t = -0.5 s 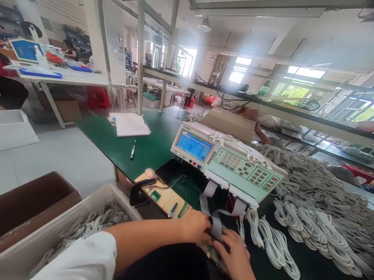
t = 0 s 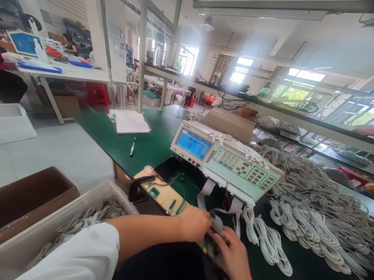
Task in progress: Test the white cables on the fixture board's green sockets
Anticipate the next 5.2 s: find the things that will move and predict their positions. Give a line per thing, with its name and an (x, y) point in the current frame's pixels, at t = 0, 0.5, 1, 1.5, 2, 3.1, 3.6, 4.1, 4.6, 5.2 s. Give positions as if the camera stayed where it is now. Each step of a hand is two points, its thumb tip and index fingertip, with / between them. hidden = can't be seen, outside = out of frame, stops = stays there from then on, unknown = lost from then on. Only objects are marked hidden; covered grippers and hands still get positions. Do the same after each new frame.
grey ribbon cable: (201, 201) (197, 207) (193, 214) (192, 217) (194, 219) (192, 214) (191, 214) (191, 216) (192, 218) (193, 220)
small green socket board: (209, 245) (203, 244) (178, 268) (176, 266) (176, 264) (181, 272) (180, 274) (183, 273) (175, 262) (180, 268)
left hand: (212, 233)/(208, 229) (201, 234)/(199, 243) (180, 269)/(183, 248) (177, 261)/(180, 251) (177, 257)/(177, 253) (183, 279)/(182, 266) outside/(188, 262) (187, 278)/(191, 259) (184, 279)/(183, 254) (188, 278)/(188, 260)
right hand: (217, 233)/(217, 238) (211, 240)/(211, 242) (187, 261)/(186, 259) (184, 264)/(187, 259) (189, 264)/(190, 252) (187, 268)/(188, 265) (185, 270)/(185, 265) (186, 271)/(185, 269) (183, 272)/(184, 262) (186, 277)/(189, 264)

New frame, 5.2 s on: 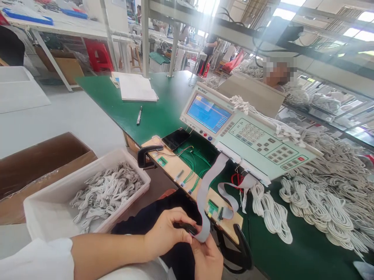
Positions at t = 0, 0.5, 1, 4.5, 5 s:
grey ribbon cable: (203, 191) (203, 187) (207, 179) (214, 173) (213, 174)
small green socket board: (187, 229) (188, 227) (199, 219) hidden hidden
left hand: (196, 241)/(196, 225) (194, 233)/(194, 226) (205, 210)/(201, 208) (229, 206)/(237, 204) (220, 204)/(229, 205)
right hand: (192, 235)/(196, 225) (192, 237)/(191, 228) (204, 225)/(200, 215) unknown

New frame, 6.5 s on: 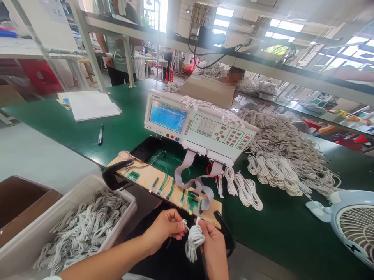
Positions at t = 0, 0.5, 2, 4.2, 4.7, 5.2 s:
grey ribbon cable: (178, 174) (178, 174) (178, 176) (182, 184) (180, 198) (175, 179)
small green socket board: hidden hidden (179, 211) (186, 231) (172, 257) hidden
coiled white cable: (194, 240) (201, 239) (190, 246) (184, 266) (177, 269) (170, 272)
left hand: (187, 225)/(180, 224) (188, 225)/(183, 226) (186, 209)/(177, 205) (184, 240)/(181, 239) (177, 274)/(170, 270) (157, 229)/(161, 218)
right hand: (201, 224)/(198, 223) (192, 236)/(189, 231) (189, 242)/(179, 228) (188, 238)/(183, 246) unknown

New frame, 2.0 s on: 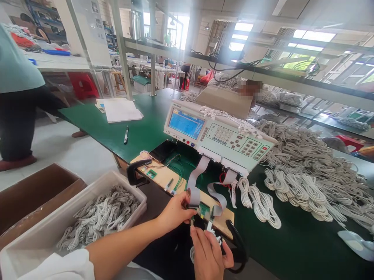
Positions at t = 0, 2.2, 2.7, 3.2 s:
grey ribbon cable: (193, 179) (195, 188) (193, 200) (188, 183)
small green socket board: (193, 212) (198, 233) (184, 255) hidden
coiled white cable: (202, 247) (194, 268) (188, 268) (181, 269)
left hand: (199, 211)/(190, 206) (196, 241)/(192, 241) (189, 272)/(181, 268) (171, 226)/(173, 217)
right hand: (201, 243)/(192, 228) (199, 240)/(194, 249) unknown

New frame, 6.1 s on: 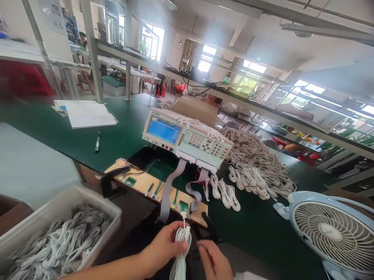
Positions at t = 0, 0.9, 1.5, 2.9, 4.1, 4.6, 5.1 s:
coiled white cable: (181, 250) (181, 244) (180, 238) (175, 230) hidden hidden (179, 234)
left hand: (191, 246)/(191, 228) (174, 220)/(173, 228) (170, 217)/(170, 220) (173, 213)/(169, 210) (169, 214)/(163, 209) (168, 213)/(165, 208) (170, 219)/(168, 225)
right hand: (196, 247)/(192, 239) (188, 223)/(186, 224) (190, 219)/(187, 222) (173, 243)/(164, 238) unknown

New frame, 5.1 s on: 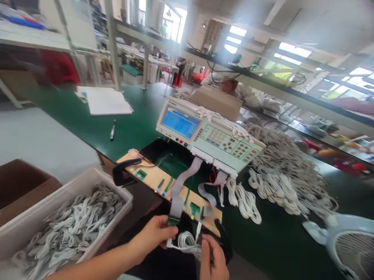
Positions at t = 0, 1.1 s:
small green socket board: (172, 223) (155, 217)
coiled white cable: (188, 243) outside
left hand: (180, 228)/(177, 233) (157, 221)/(157, 210)
right hand: (203, 244)/(202, 238) (189, 251)/(179, 247)

